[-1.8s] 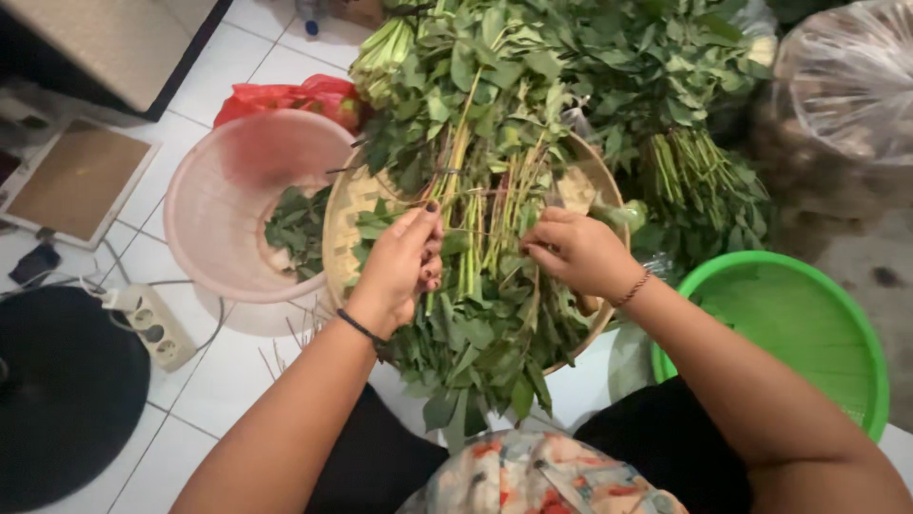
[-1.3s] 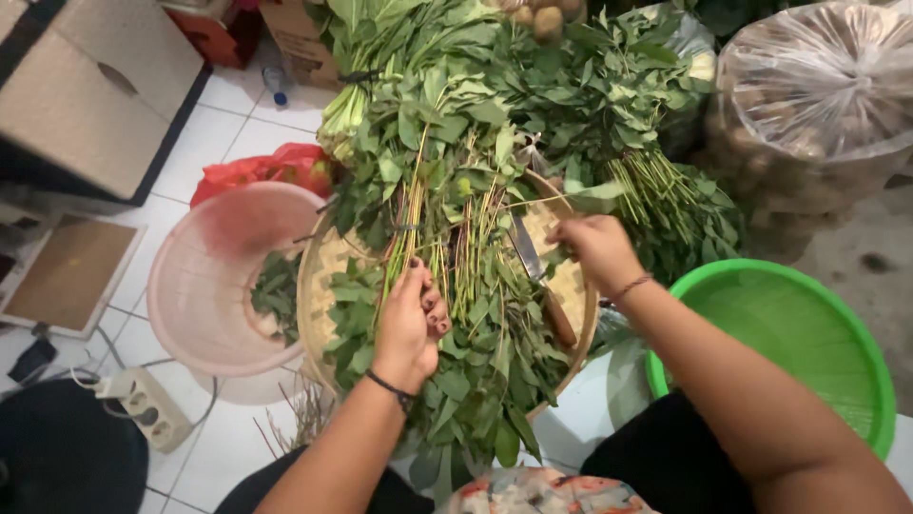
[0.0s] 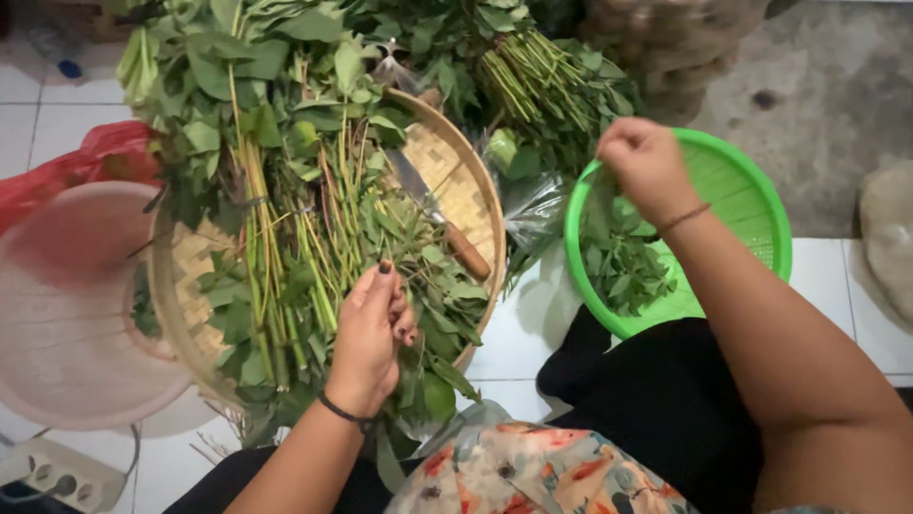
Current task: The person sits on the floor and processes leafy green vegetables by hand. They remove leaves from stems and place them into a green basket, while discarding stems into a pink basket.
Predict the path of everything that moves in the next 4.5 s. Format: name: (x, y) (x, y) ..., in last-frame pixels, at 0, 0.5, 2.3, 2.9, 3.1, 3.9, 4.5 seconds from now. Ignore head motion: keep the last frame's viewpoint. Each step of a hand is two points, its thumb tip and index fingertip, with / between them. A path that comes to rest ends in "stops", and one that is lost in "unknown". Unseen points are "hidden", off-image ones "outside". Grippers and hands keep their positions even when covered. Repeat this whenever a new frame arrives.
green plastic basket: (679, 236) (678, 243) (689, 253) (640, 254) (635, 266) (643, 234) (676, 270)
stripped branching stem: (382, 228) (299, 225) (256, 245) (291, 221) (316, 234) outside (61, 288)
left hand: (384, 268)/(391, 290) (288, 273)/(307, 296) (236, 302)/(264, 322) (271, 287)/(296, 312) (285, 298)/(311, 323) outside (50, 338)/(86, 351)
right hand: (605, 154)/(598, 152) (540, 287)/(555, 242) (511, 255)/(536, 211) (566, 340)/(563, 305) (570, 370)/(549, 334) (698, 367)/(648, 340) (668, 412)/(640, 374)

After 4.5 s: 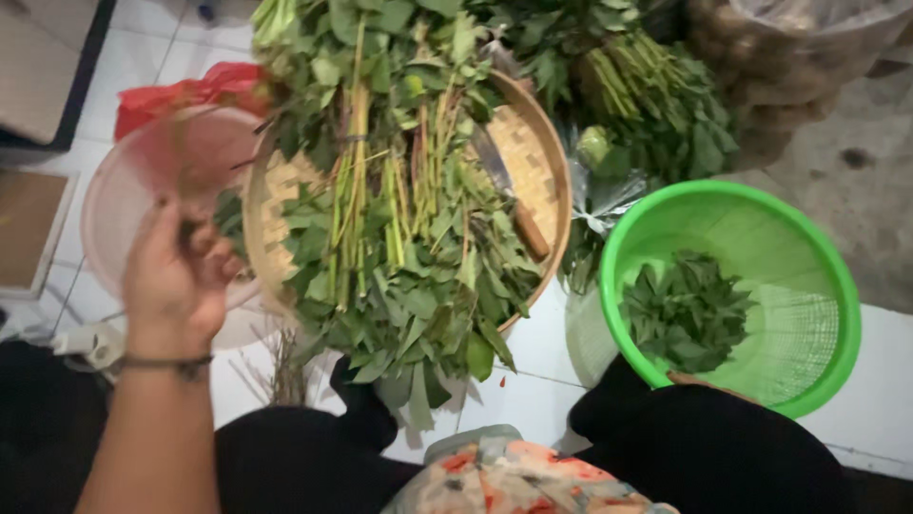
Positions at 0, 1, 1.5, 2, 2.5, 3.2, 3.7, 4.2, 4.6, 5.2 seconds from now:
green plastic basket: (729, 297) (743, 281) stops
stripped branching stem: (183, 160) (278, 374) hidden hidden hidden hidden hidden hidden hidden hidden
long leafy stem with reddish stalks: hidden (426, 169) (435, 159) (450, 94) (385, 127) (357, 130) (349, 113) (399, 128) (466, 173) (448, 156)
handful of plucked green leaves: hidden hidden hidden hidden hidden (590, 127) (585, 133) (588, 185) (554, 99) (550, 210)
left hand: (163, 200)/(187, 220) (234, 393)/(226, 399) (434, 219)/(429, 205) (461, 136)/(472, 155) (424, 192)/(405, 159) (341, 209)/(357, 210) (351, 197)/(356, 187) (387, 205)/(389, 198) (426, 242)/(434, 223) (410, 231)/(411, 202)
right hand: (691, 440)/(668, 397) (452, 240)/(432, 221) (454, 197)/(474, 195) (476, 162)/(474, 154) (456, 224)/(447, 208) (532, 183)/(534, 176) (575, 183)/(562, 183) (584, 144)/(576, 158) (575, 115)/(566, 100) (559, 189)/(559, 186)

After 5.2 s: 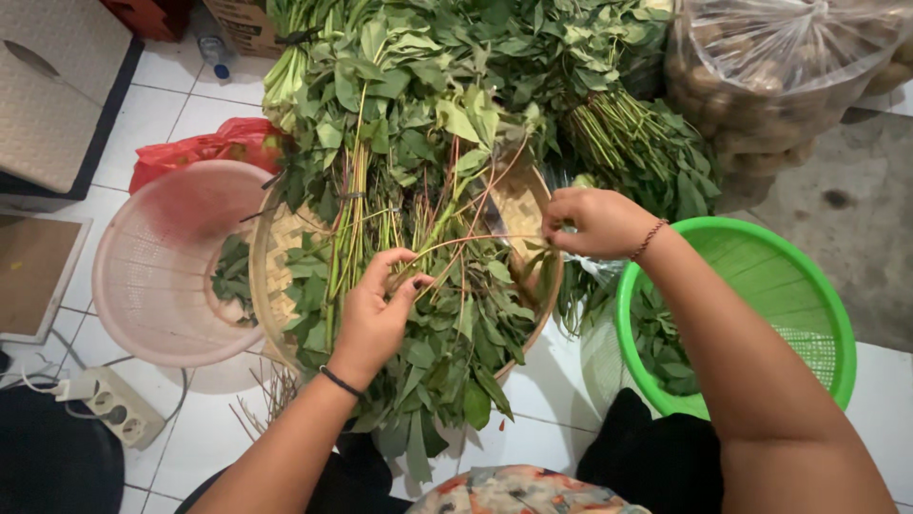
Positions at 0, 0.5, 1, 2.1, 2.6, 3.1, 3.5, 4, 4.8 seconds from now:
long leafy stem with reddish stalks: (449, 214) (473, 224) (461, 214) (482, 224) (470, 228) (409, 193) (427, 189) (434, 189) (421, 190)
handful of plucked green leaves: (546, 260) (547, 184) (561, 208) (575, 193) (562, 176) (554, 241) (553, 230) (556, 203) (553, 239)
left hand: (414, 283)/(414, 256) (432, 284)/(437, 258) (419, 276)/(422, 252) (426, 287)/(433, 259) (423, 285)/(427, 262) (384, 262)/(383, 242) (401, 264)/(401, 242) (376, 275)/(387, 255) (370, 276)/(385, 247)
right hand: (554, 241)/(554, 237) (567, 173)/(562, 172) (565, 198)/(561, 201) (585, 169)/(585, 171) (537, 214)/(527, 202) (543, 228)/(548, 226) (547, 190)/(543, 197) (538, 198)/(534, 166) (546, 207)/(545, 204)

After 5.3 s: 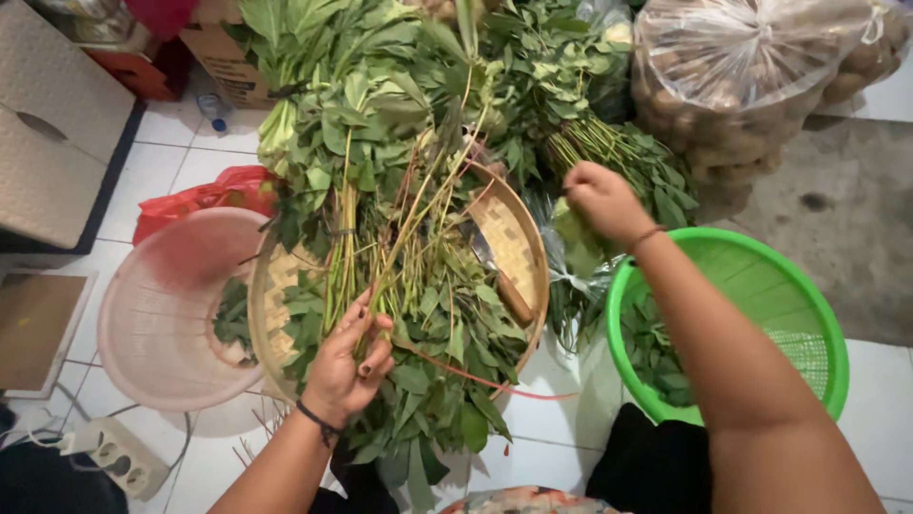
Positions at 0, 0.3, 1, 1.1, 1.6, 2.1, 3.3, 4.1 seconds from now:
long leafy stem with reddish stalks: (409, 228) (436, 234) (457, 273) (460, 286) (473, 320) (469, 299) (451, 284) (431, 256)
handful of plucked green leaves: (575, 236) (541, 224) (667, 190) (684, 191) (548, 221) (574, 260) (689, 339) hidden
left hand: (361, 313)/(374, 286) (373, 321)/(389, 295) (382, 340)/(399, 312) (386, 347)/(403, 320) (399, 363)/(419, 337) (393, 350)/(412, 326) (382, 337)/(402, 312) (375, 327)/(391, 293)
right hand: (572, 188)/(563, 184) (529, 195)/(519, 181) (691, 137)/(677, 149) (693, 128)/(705, 144) (543, 249)/(532, 243) (547, 225)/(547, 223) (715, 231)/(720, 219) (574, 232)/(559, 215)

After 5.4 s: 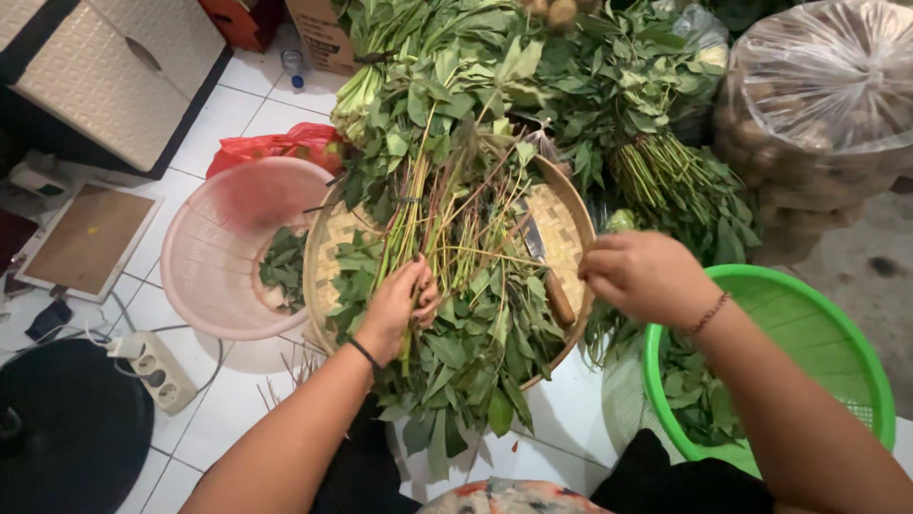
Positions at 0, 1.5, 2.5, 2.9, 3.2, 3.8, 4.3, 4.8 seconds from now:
long leafy stem with reddish stalks: (435, 228) (442, 265) (418, 286) (422, 290) (424, 290) (412, 292) (417, 295) (420, 293)
small bunch of dark leaves: hidden (594, 194) (562, 234) (508, 180) (544, 236) (466, 286) (501, 274) (489, 289)
left hand: (419, 259)/(423, 284) (381, 296)/(368, 307) (361, 307)/(347, 310) (365, 309)/(351, 309) (377, 307)/(363, 305) (377, 304)/(359, 307) (375, 309)/(357, 310) (368, 309)/(352, 309)
right hand: (591, 280)/(587, 273) (567, 245)/(565, 230) (582, 187)/(573, 185) (513, 204)/(509, 200) (546, 190)/(545, 191) (465, 268)/(467, 261) (510, 227)/(500, 226) (499, 276)/(489, 270)

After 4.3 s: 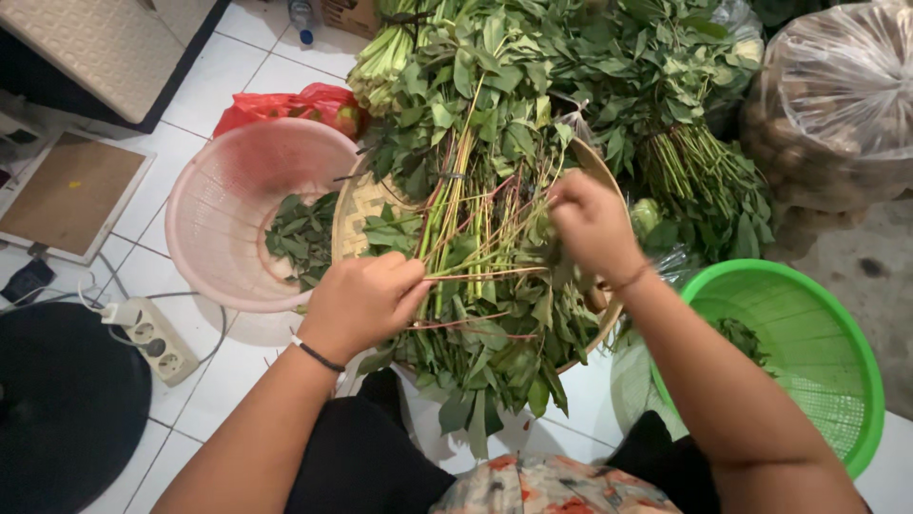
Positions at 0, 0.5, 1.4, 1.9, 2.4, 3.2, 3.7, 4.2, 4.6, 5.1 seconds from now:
long leafy stem with reddish stalks: (475, 274) (475, 272) (217, 341) (314, 386) (313, 369) stops
short leafy green sprig: hidden hidden hidden hidden hidden (534, 171) (608, 156) (581, 198) (577, 185) (627, 224)
small bunch of dark leaves: (556, 257) (547, 272) (451, 144) (278, 210) (276, 228) hidden hidden hidden hidden hidden
left hand: (429, 287)/(410, 287) (423, 286)/(405, 286) (206, 402)/(186, 389) (305, 425)/(291, 422) (337, 302)/(332, 283) (529, 190)/(524, 195) (562, 199)/(565, 191) (546, 236)/(550, 232) (533, 226)/(537, 209) (560, 255)/(568, 248)
right hand: (559, 209)/(550, 208) (551, 259)/(538, 252) (478, 109)/(460, 112) (305, 191)/(297, 181) (614, 244)/(606, 225) (683, 369)/(660, 334) (707, 332)/(690, 299) (675, 264)/(668, 256) (704, 254)/(698, 255) (648, 275)/(643, 242)

